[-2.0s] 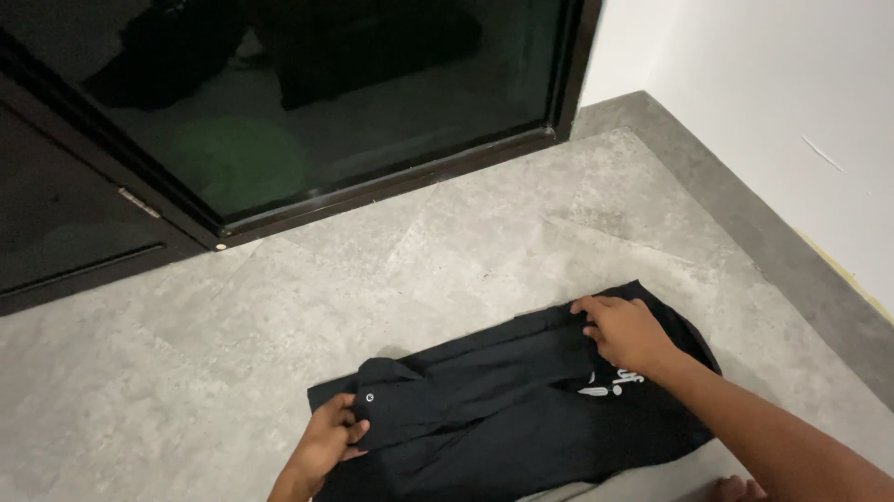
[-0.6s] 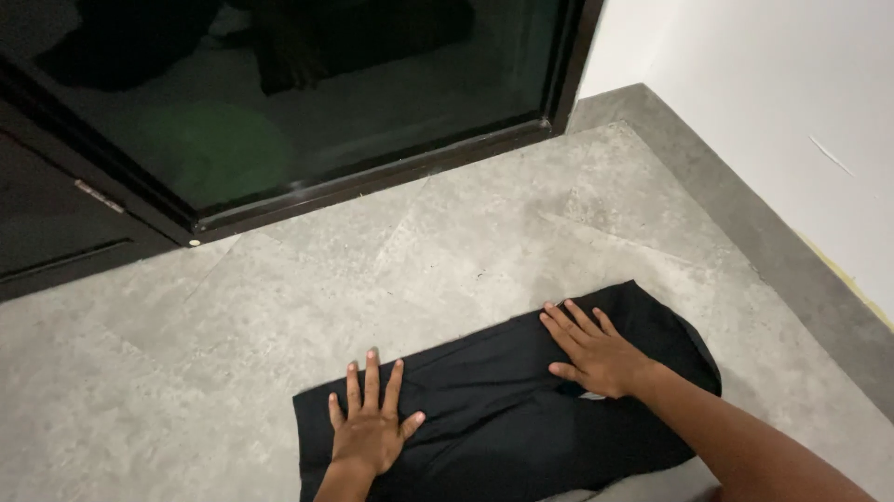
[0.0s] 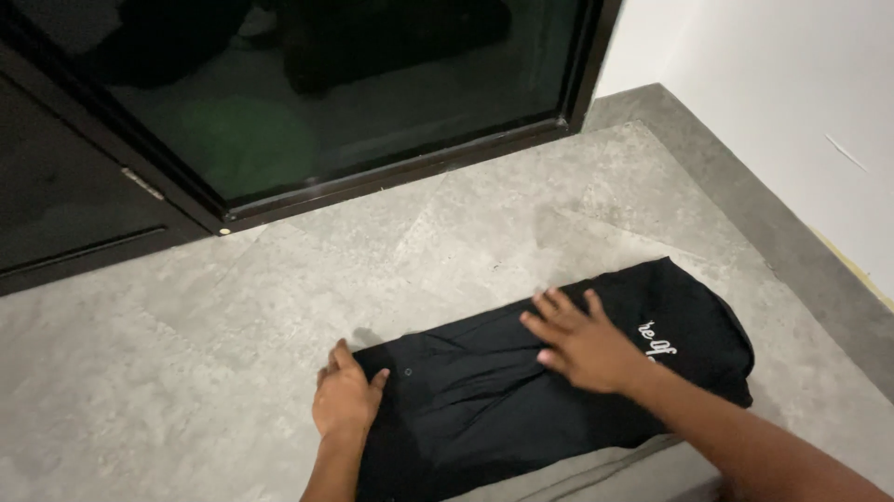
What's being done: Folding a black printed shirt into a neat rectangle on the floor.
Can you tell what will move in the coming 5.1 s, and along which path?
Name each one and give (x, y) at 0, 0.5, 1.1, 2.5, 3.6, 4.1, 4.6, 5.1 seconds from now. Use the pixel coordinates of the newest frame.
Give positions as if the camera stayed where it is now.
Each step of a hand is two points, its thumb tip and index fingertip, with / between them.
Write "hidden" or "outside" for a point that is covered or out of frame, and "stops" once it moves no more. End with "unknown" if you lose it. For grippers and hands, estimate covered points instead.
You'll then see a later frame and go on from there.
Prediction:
black printed button-up shirt: (548, 383) (545, 377) (547, 382) (516, 382) (534, 379) (544, 375) stops
left hand: (382, 377)/(338, 345) (388, 398)/(336, 387) (393, 399)/(338, 391) (351, 405)/(326, 376) (394, 455)/(413, 442) (399, 437)/(377, 402) (408, 437)/(385, 394) (419, 443)/(394, 379)
right hand: (544, 358)/(528, 318) (445, 413)/(438, 372) (419, 414)/(415, 391) (400, 453)/(391, 414) (452, 369)/(461, 338) (441, 417)/(460, 362) (457, 397)/(468, 349) (463, 383)/(453, 364)

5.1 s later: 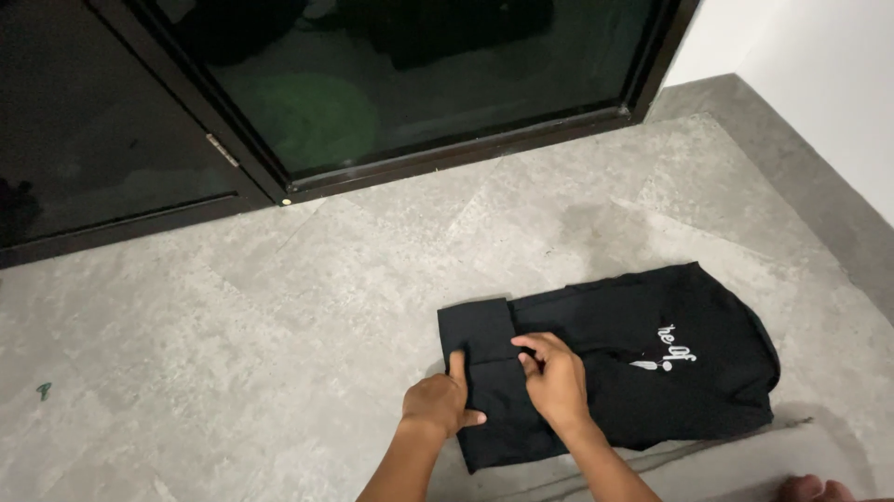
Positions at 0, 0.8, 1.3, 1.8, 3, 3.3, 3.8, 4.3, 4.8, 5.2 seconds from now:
black printed button-up shirt: (609, 363) (608, 363) (554, 387) (576, 386) (557, 387) (534, 381) (529, 384) (536, 379) (525, 385) (533, 392)
left hand: (477, 419)/(451, 356) (464, 386)/(451, 383) (417, 385)/(405, 366) (497, 397)/(477, 353) (500, 395)/(500, 364) (482, 356)/(458, 351) (488, 368)/(450, 354) (540, 387)/(515, 324) (523, 379)/(487, 323) (547, 323)/(536, 285)
right hand: (524, 363)/(515, 344) (472, 402)/(486, 355) (462, 403)/(454, 380) (535, 371)/(534, 350) (534, 368)/(530, 352) (560, 352)/(571, 341) (577, 348)/(589, 308) (531, 387)/(542, 339) (524, 402)/(541, 345) (599, 418)/(611, 407)

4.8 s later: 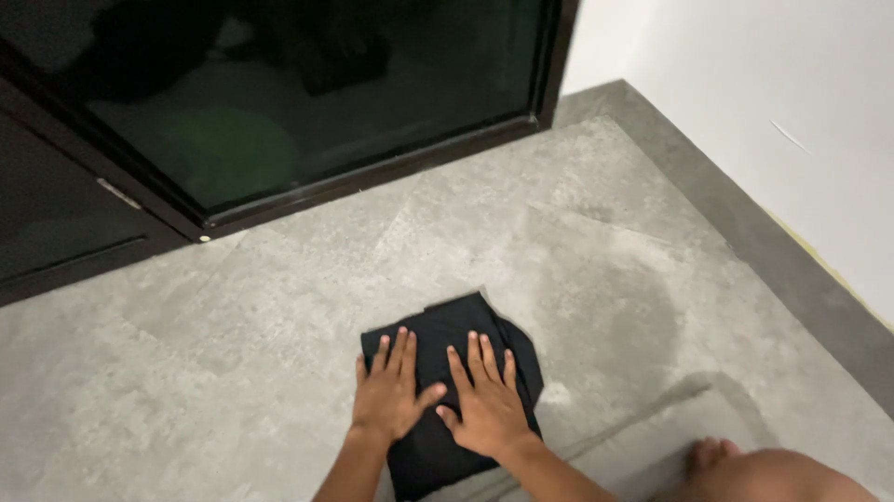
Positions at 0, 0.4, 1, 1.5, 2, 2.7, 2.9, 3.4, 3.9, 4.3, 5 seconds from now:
black printed button-up shirt: (444, 393) (451, 398) (470, 388) (470, 386) (451, 379) (431, 361) (468, 350) (467, 362) (467, 335) (439, 352) (445, 382)
left hand: (443, 387)/(406, 337) (462, 330)/(449, 295) (479, 305)/(454, 306) (499, 322)/(496, 312) (381, 387)/(364, 389) (386, 371)/(376, 335) (457, 396)/(457, 354) (510, 478)/(522, 451) (482, 445)/(465, 395) (346, 373)/(349, 368) (366, 367)/(359, 365)
right hand: (443, 409)/(453, 352) (509, 414)/(522, 402) (548, 415)/(548, 398) (501, 425)/(506, 388) (461, 431)/(466, 402) (457, 384)/(445, 367) (469, 366)/(458, 363) (475, 360)/(464, 360) (487, 348)/(474, 332) (480, 390)/(498, 385) (510, 361)/(526, 335)

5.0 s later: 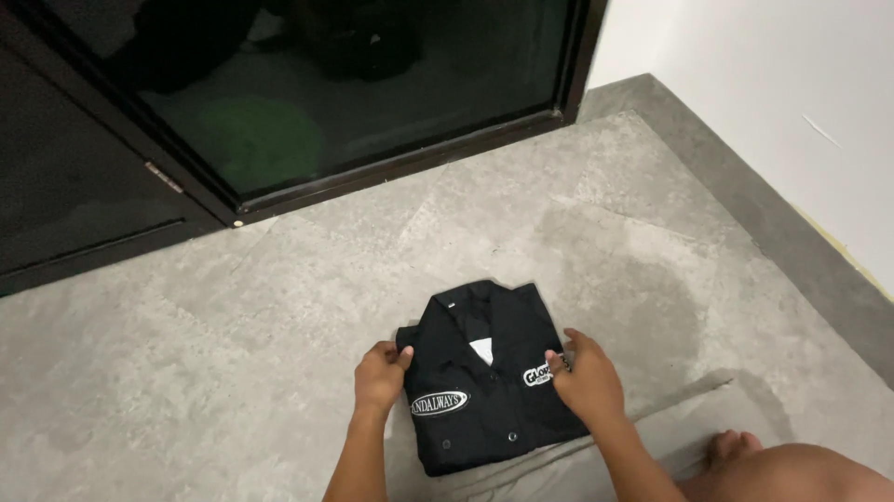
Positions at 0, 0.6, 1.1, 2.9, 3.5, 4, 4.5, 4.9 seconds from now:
black printed button-up shirt: (486, 376) (499, 373) (491, 370) (792, 380) outside outside outside hidden
left hand: (409, 357)/(401, 355) (431, 369)/(411, 372) (433, 425)/(414, 397) unknown
right hand: (554, 361)/(570, 336) (564, 349)/(572, 347) (558, 368)/(572, 352) outside outside outside outside outside/(336, 496)

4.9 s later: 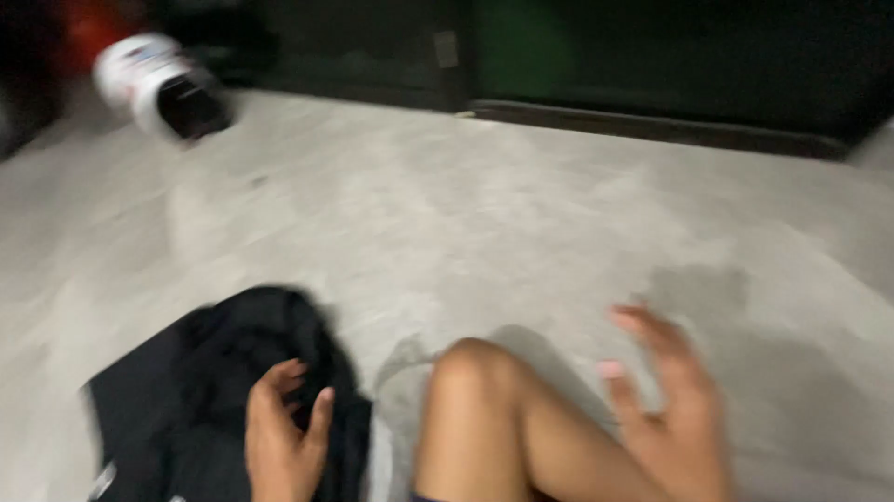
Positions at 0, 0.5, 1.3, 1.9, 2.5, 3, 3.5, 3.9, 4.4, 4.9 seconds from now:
black printed button-up shirt: (217, 446) (231, 482) outside (261, 485) (242, 465) (240, 444) (337, 378) (577, 288) (732, 302) (754, 297)
left hand: (331, 401)/(295, 372) (285, 483)/(274, 489) (410, 486)/(385, 486) outside (253, 473)/(243, 473) unknown
right hand: (613, 384)/(622, 329) (329, 466)/(331, 426) (325, 438)/(327, 399) (372, 446)/(376, 390) (379, 392)/(376, 371) (377, 344)/(348, 343) (448, 281)/(421, 277) (735, 326)/(716, 303) outside outside

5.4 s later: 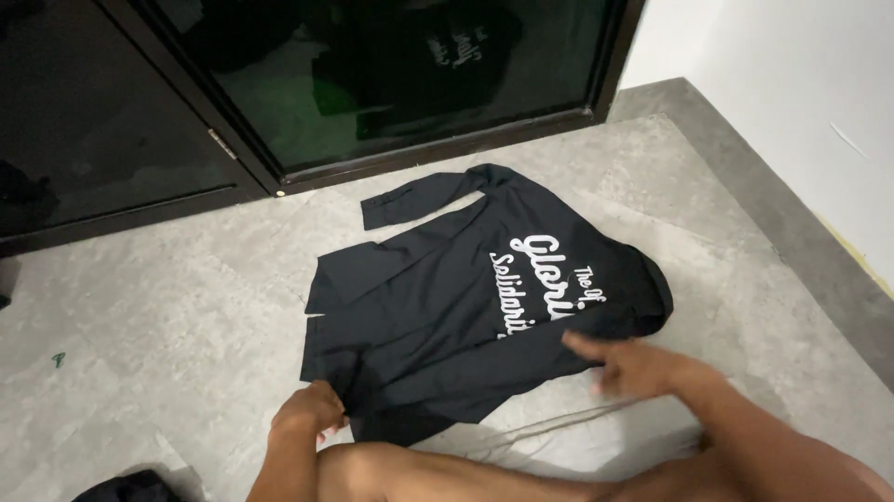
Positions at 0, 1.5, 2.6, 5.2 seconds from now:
black printed button-up shirt: (482, 300) (495, 285) (495, 311) (492, 310)
left hand: (339, 422)/(339, 424) (326, 392)/(311, 373) (350, 433)/(346, 437) unknown
right hand: (596, 392)/(568, 339) (657, 300)/(638, 276) (728, 371)/(633, 309) (663, 393)/(666, 346)

